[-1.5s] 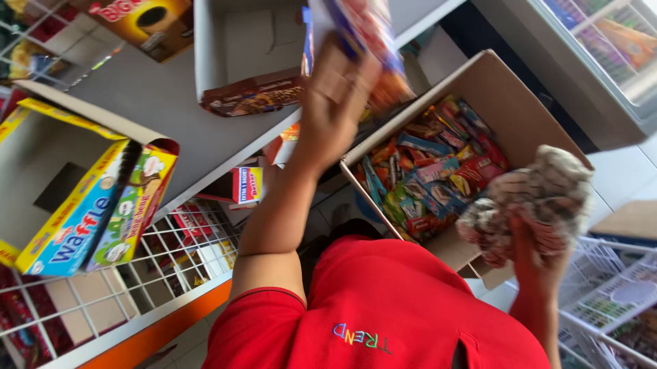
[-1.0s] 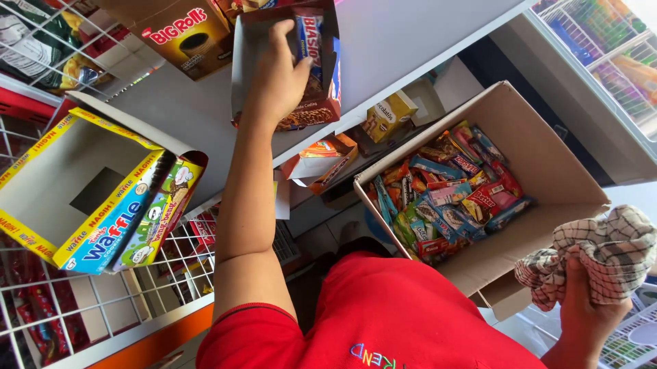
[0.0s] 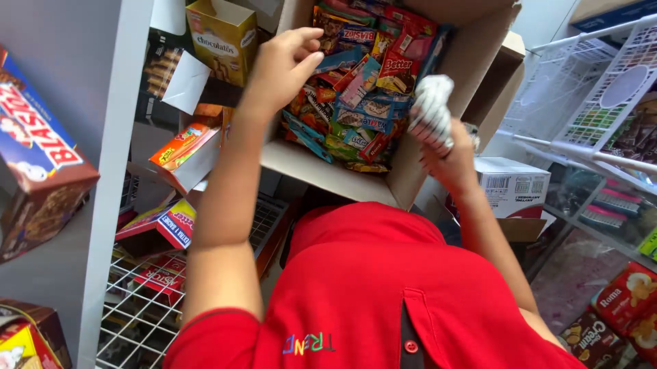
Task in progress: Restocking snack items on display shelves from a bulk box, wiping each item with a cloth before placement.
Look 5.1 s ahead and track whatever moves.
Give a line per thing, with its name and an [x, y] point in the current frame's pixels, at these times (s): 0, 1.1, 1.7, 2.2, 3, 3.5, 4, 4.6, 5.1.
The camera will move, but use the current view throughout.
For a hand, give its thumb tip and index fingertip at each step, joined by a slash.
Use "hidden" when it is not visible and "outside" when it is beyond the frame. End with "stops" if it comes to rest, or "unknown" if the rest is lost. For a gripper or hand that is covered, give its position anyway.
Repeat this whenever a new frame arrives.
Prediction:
checkered cloth: [433, 113] [344, 88] [422, 144] [422, 133] [352, 152] [427, 162] [465, 155] [309, 163] [291, 164]
blue Blastoz snack bar: [355, 36] [355, 36] [355, 36] [355, 36] [355, 36] [355, 36] [359, 65] [224, 248] outside
red and yellow snack bar: hidden hidden [378, 143] [366, 143] [319, 123] [330, 135] [341, 146] stops
left hand: [319, 55]/[319, 29] [334, 110]/[344, 97] [372, 146]/[375, 136] [362, 136]/[367, 127] [311, 116]/[326, 105] [339, 80]/[349, 56] [354, 86]/[351, 66] [319, 146]/[335, 130] [182, 221]/[196, 170]
right hand: [429, 138]/[434, 124] [346, 128]/[354, 80] [404, 172]/[409, 162] [411, 161]/[412, 152] [368, 183]/[361, 154] [420, 186]/[424, 167] [449, 181]/[451, 176] [321, 208]/[301, 186] [307, 232]/[289, 189]

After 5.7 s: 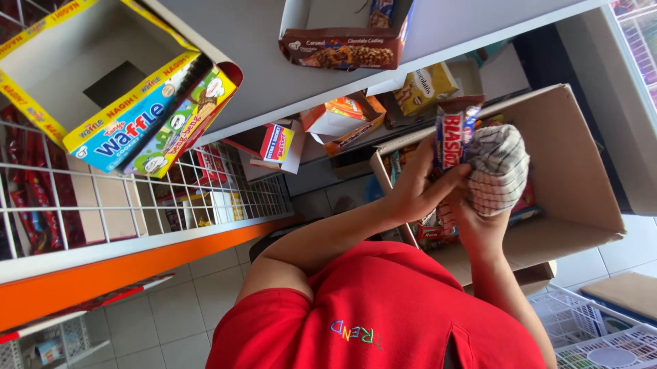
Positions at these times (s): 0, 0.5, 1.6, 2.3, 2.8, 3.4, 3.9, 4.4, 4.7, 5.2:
checkered cloth: [496, 169] [546, 211] [619, 301] [484, 194] [479, 189] [495, 275] [557, 285] [480, 235] [507, 245] [562, 236]
blue Blastoz snack bar: [453, 138] outside hidden hidden hidden hidden hidden hidden hidden hidden
blue Blastoz snack bar: hidden hidden [521, 177] [521, 177] [521, 177] [518, 177] [515, 176] [522, 199] [528, 219] [520, 204]
left hand: [461, 167]/[457, 132] outside unknown
right hand: [450, 196]/[464, 171] [520, 219]/[538, 207] [605, 290]/[618, 293] [481, 206]/[500, 195] [476, 199]/[490, 193] [487, 288]/[490, 277] [544, 293]/[549, 284] [470, 255]/[488, 228] [483, 259]/[503, 240] [507, 254]/[537, 232]

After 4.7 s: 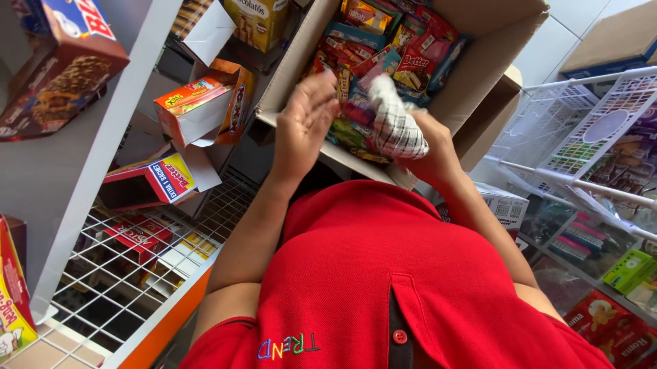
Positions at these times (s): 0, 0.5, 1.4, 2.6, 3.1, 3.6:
checkered cloth: [395, 123] [411, 89] [436, 80] [464, 88] [465, 87] [522, 78]
blue Blastoz snack bar: [355, 109] [331, 103] outside outside [2, 56] hidden
left hand: [344, 115]/[342, 96] [312, 75]/[337, 48] [16, 96]/[1, 58] outside [12, 50]/outside [95, 43]/outside
right hand: [385, 154]/[389, 120] [382, 146]/[389, 103] [428, 97]/[444, 69] [455, 102]/[472, 83] [457, 102]/[471, 81] [503, 97]/[528, 81]

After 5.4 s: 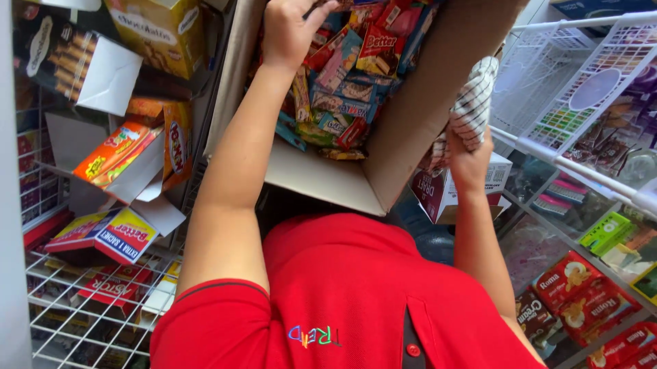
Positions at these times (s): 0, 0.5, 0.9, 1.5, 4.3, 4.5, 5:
checkered cloth: [472, 105] [285, 148] [299, 137] [227, 197] [380, 88] [388, 78] [331, 110]
blue Blastoz snack bar: hidden hidden [234, 186] [187, 200] outside outside outside
right hand: [452, 124]/[464, 111] [310, 168]/[303, 108] [302, 169]/[294, 151] [231, 217]/[213, 183] [369, 93]/[373, 62] [402, 73]/[396, 46] [340, 112]/[332, 93]

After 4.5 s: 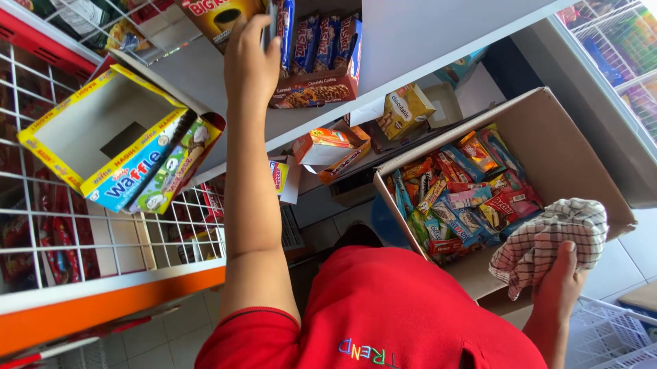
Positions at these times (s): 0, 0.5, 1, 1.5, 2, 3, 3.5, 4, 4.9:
checkered cloth: [552, 241] [517, 229] [514, 224] [525, 233] [530, 253] [527, 248] [519, 222] [505, 217] [559, 236]
blue Blastoz snack bar: [347, 41] [347, 41] [347, 41] [376, 54] [461, 29] [462, 31] [462, 32] [462, 32] hidden
blue Blastoz snack bar: [325, 44] [325, 44] [325, 44] [356, 59] [438, 36] [456, 36] [418, 50] [418, 50] hidden
blue Blastoz snack bar: [305, 46] [305, 46] [305, 46] [335, 63] [417, 44] [428, 39] [401, 55] [401, 55] hidden
blue Blastoz snack bar: [283, 36] [298, 45] [292, 66] [315, 63] [383, 49] [404, 39] [387, 59] [387, 59] hidden
brown Blastoz display box: [316, 53] [316, 53] [322, 69] [348, 66] [421, 46] [447, 49] [449, 64] stops
yellow and blue Waffle display box: [108, 141] [108, 141] [108, 141] [108, 141] [108, 141] [108, 141] [108, 141] [41, 158] [297, 102]
left hand: [280, 38]/[270, 20] [300, 52]/[286, 69] [277, 60]/[274, 31] [302, 67]/[303, 67] [378, 58]/[378, 26] [407, 48]/[387, 12] [187, 168]/[139, 134] [60, 189]/[50, 175] [305, 135]/[307, 124]
right hand: [569, 242]/[568, 230] [528, 233]/[524, 222] [522, 227]/[517, 217] [533, 234]/[527, 223] [536, 255]/[533, 243] [539, 248]/[532, 238] [531, 221]/[526, 210] [515, 216]/[510, 205] [549, 233]/[557, 227]

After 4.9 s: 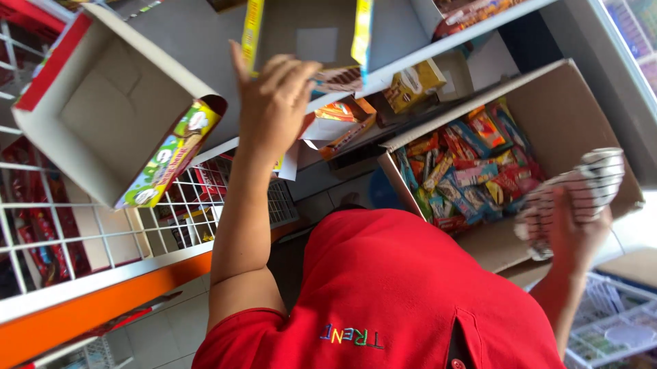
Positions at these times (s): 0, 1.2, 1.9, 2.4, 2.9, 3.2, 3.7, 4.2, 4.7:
checkered cloth: [573, 197] [545, 269] [515, 287] [558, 257] [547, 246] [560, 245] [553, 260] [552, 260] [603, 221]
red and yellow snack bar: [438, 172] [459, 177] [447, 191] [446, 180] [445, 169] [445, 163] [464, 165] [453, 170] [453, 170]
yellow and blue Waffle display box: [308, 41] [405, 71] stops
large cardboard box of snacks: [503, 169] [492, 201] [479, 210] [484, 203] [481, 203] [485, 195] [498, 199] [527, 184] [566, 172]
light blue waffle packet: hidden [478, 206] [473, 213] [470, 204] [468, 195] [466, 190] [469, 202] [496, 206] [532, 212]
left hand: [315, 83]/[318, 69] [425, 167]/[429, 148] [420, 166]/[434, 144] [393, 149]/[395, 138] [349, 182]/[341, 177] [417, 167]/[397, 134] [458, 191]/[470, 184] [452, 203]/[454, 198] [516, 209]/[526, 204]
right hand: [563, 194]/[571, 187] [529, 255]/[534, 258] [530, 265]/[538, 262] [540, 245]/[542, 240] [552, 231]/[556, 227] [533, 233]/[536, 232] [533, 246]/[536, 246] [530, 248]/[530, 247] [550, 233]/[564, 224]

